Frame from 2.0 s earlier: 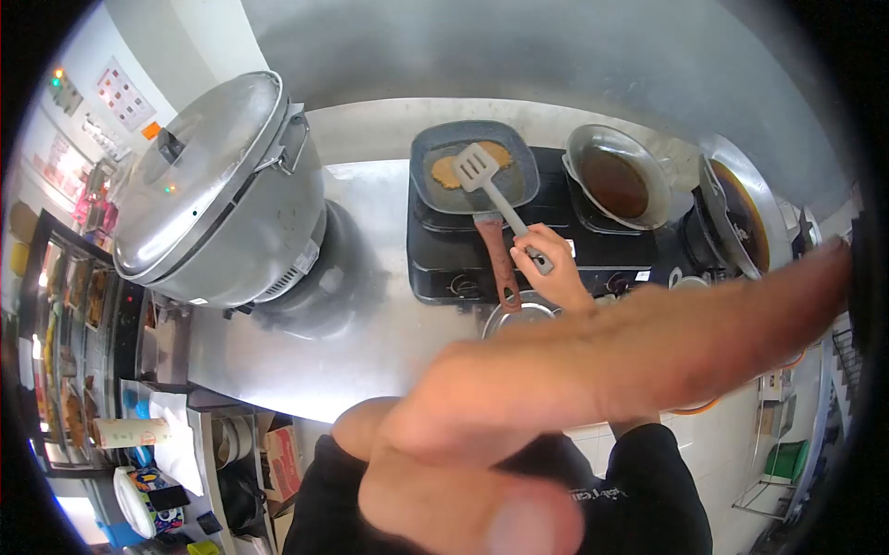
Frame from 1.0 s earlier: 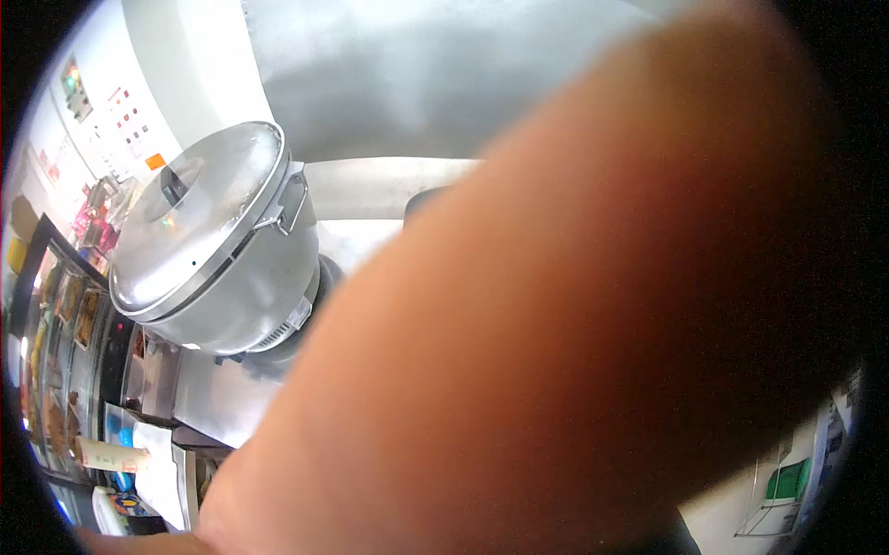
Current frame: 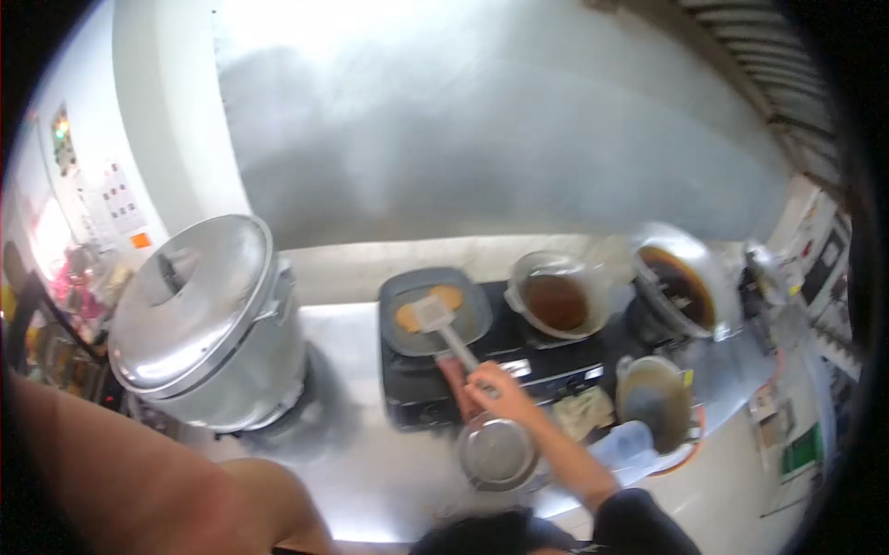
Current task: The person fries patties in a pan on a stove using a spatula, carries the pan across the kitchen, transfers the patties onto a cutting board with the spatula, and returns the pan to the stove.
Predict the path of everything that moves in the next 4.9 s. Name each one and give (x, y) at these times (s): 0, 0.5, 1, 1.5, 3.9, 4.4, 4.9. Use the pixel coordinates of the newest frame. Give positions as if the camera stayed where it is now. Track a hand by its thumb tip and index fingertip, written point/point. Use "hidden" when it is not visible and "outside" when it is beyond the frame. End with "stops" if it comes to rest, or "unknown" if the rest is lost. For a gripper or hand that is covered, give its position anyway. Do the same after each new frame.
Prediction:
grey slotted spatula: (451, 339) (458, 338) (457, 341) (452, 343) hidden hidden (441, 299)

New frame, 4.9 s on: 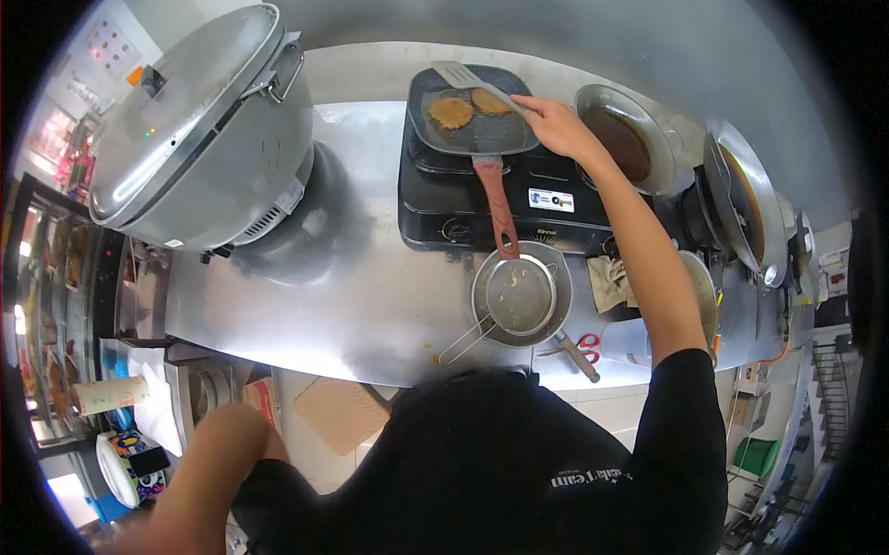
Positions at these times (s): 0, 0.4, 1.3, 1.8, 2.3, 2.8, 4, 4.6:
grey slotted spatula: (490, 90) (493, 124) (488, 124) (508, 127) (507, 131) (545, 93) (670, 173) (630, 157)
square grill pan with wood-look handle: (472, 111) (472, 111) (472, 111) (472, 111) (472, 111) (472, 111) (518, 86) (559, 88)
larger golden patty: (450, 112) (450, 112) (444, 112) (461, 117) (464, 118) (464, 118) (504, 87) (555, 119)
smaller golden patty: (490, 101) (490, 101) (490, 101) (490, 101) (490, 101) (490, 101) (540, 75) (578, 90)
right hand: (528, 115)/(514, 100) (531, 141)/(518, 127) (532, 144)/(516, 129) (553, 147)/(537, 131) (553, 154)/(535, 139) (588, 141)/(577, 122) (686, 234)/(681, 200) (629, 213)/(632, 181)

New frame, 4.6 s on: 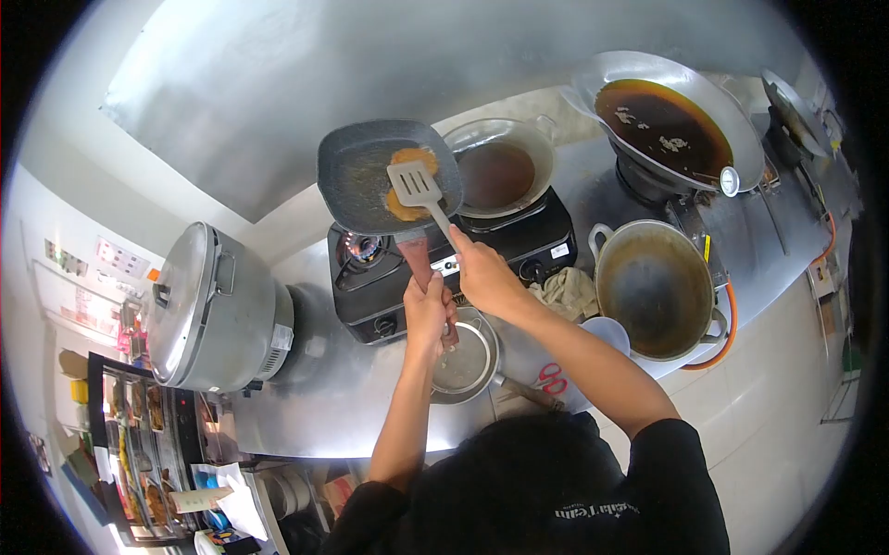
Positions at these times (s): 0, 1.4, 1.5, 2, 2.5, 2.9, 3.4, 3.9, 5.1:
grey slotted spatula: (435, 211) (460, 191) (463, 193) (462, 195) (464, 193) (448, 190) (379, 199) (369, 209) (341, 252)
square grill pan with wood-look handle: (390, 178) (420, 143) (423, 144) (427, 138) (435, 137) (404, 151) (339, 211) (347, 228) (350, 233)
larger golden patty: (404, 203) (435, 181) (437, 183) (438, 180) (442, 180) (428, 179) (366, 220) (358, 241) (337, 260)
smaller golden patty: (415, 161) (437, 144) (439, 146) (441, 141) (448, 141) (435, 145) (364, 191) (363, 210) (366, 212)
left hand: (438, 271)/(438, 282) (450, 250)/(449, 252) (452, 251)/(450, 252) (451, 254)/(447, 251) (455, 253)/(448, 249) (432, 242)/(432, 246) (361, 278)/(364, 280) (358, 294)/(361, 295) (322, 379)/(330, 378)
right hand: (460, 260)/(456, 226) (470, 235)/(471, 212) (471, 237)/(472, 214) (470, 237)/(472, 214) (471, 239)/(473, 216) (457, 230)/(460, 205) (407, 241)/(403, 212) (401, 257)/(399, 229) (366, 268)/(357, 256)

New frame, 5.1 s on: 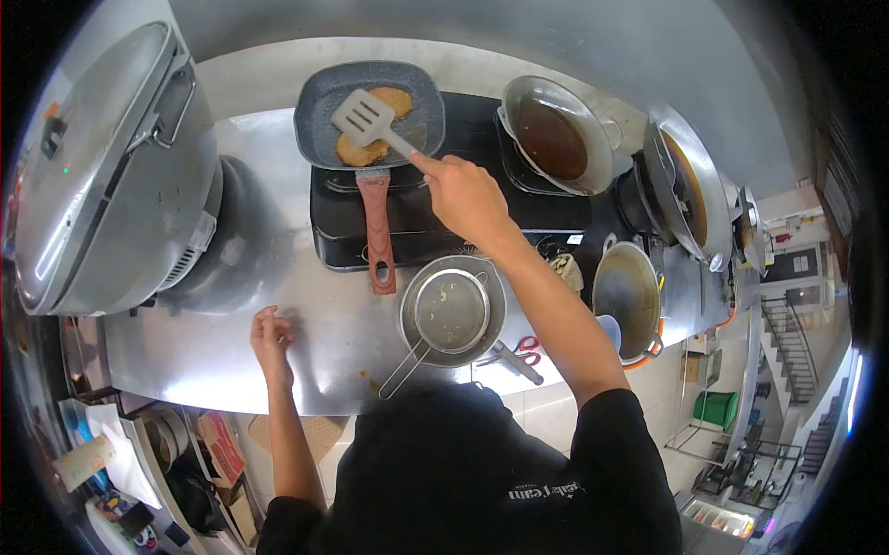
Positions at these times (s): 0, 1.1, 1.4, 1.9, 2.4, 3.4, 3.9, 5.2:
grey slotted spatula: (396, 142) (415, 124) (414, 123) (417, 112) (430, 133) (404, 130) (396, 144) (378, 154)
smaller golden patty: (389, 103) (389, 103) (389, 103) (377, 104) (363, 102) stops
left hand: (269, 311)/(277, 308) (251, 320)/(248, 327) stops
right hand: (432, 180)/(417, 157) (448, 147)/(436, 127) (448, 149)/(437, 128) (455, 132)/(443, 114) (481, 140)/(455, 126) (462, 157)/(437, 147) (449, 166)/(427, 144) (428, 175)/(407, 156)

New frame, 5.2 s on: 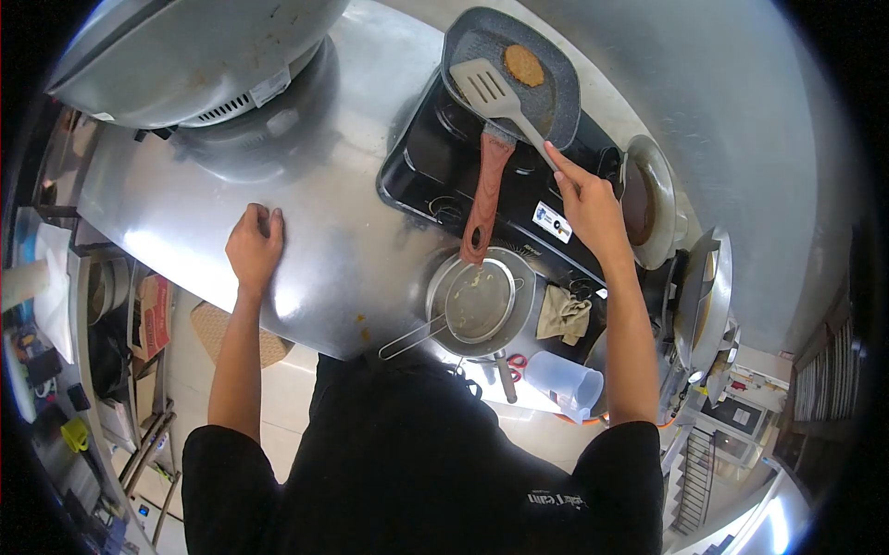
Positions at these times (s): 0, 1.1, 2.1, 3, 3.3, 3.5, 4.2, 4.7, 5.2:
grey slotted spatula: (524, 125) (570, 117) (557, 104) (590, 105) (567, 122) (567, 123) (564, 122) (561, 119) (554, 118)
right hand: (559, 175)/(549, 145) (593, 173)/(590, 139) (582, 147)/(575, 123) (614, 149)/(599, 138) (594, 162)/(578, 156) (592, 166)/(577, 159) (587, 166)/(575, 157) stops

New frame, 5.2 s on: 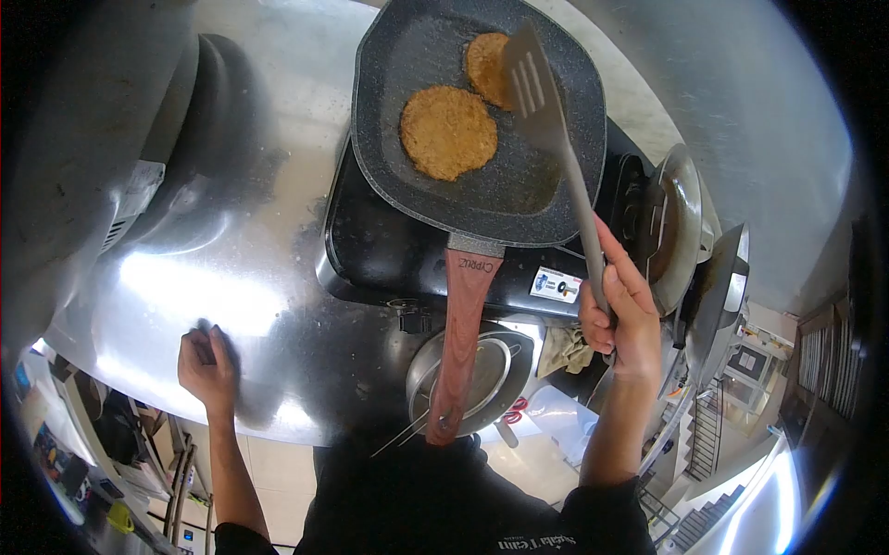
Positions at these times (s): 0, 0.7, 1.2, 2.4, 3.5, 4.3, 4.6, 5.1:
grey slotted spatula: (567, 161) (557, 161) (529, 206) (532, 218) (595, 272) (567, 157) (560, 148) (552, 115)
left hand: (210, 328)/(205, 340) (211, 328)/(206, 339) (210, 328)/(206, 341) (211, 339)/(206, 351) (216, 354)/(208, 365) (215, 355)/(208, 363) (214, 355)/(205, 358) (216, 356)/(205, 357)
right hand: (610, 264)/(589, 222) (608, 272)/(588, 227) (578, 309)/(573, 253) (575, 313)/(567, 257) (617, 331)/(614, 288) (591, 214)/(576, 167) (592, 204)/(579, 160) (584, 161)/(573, 125)

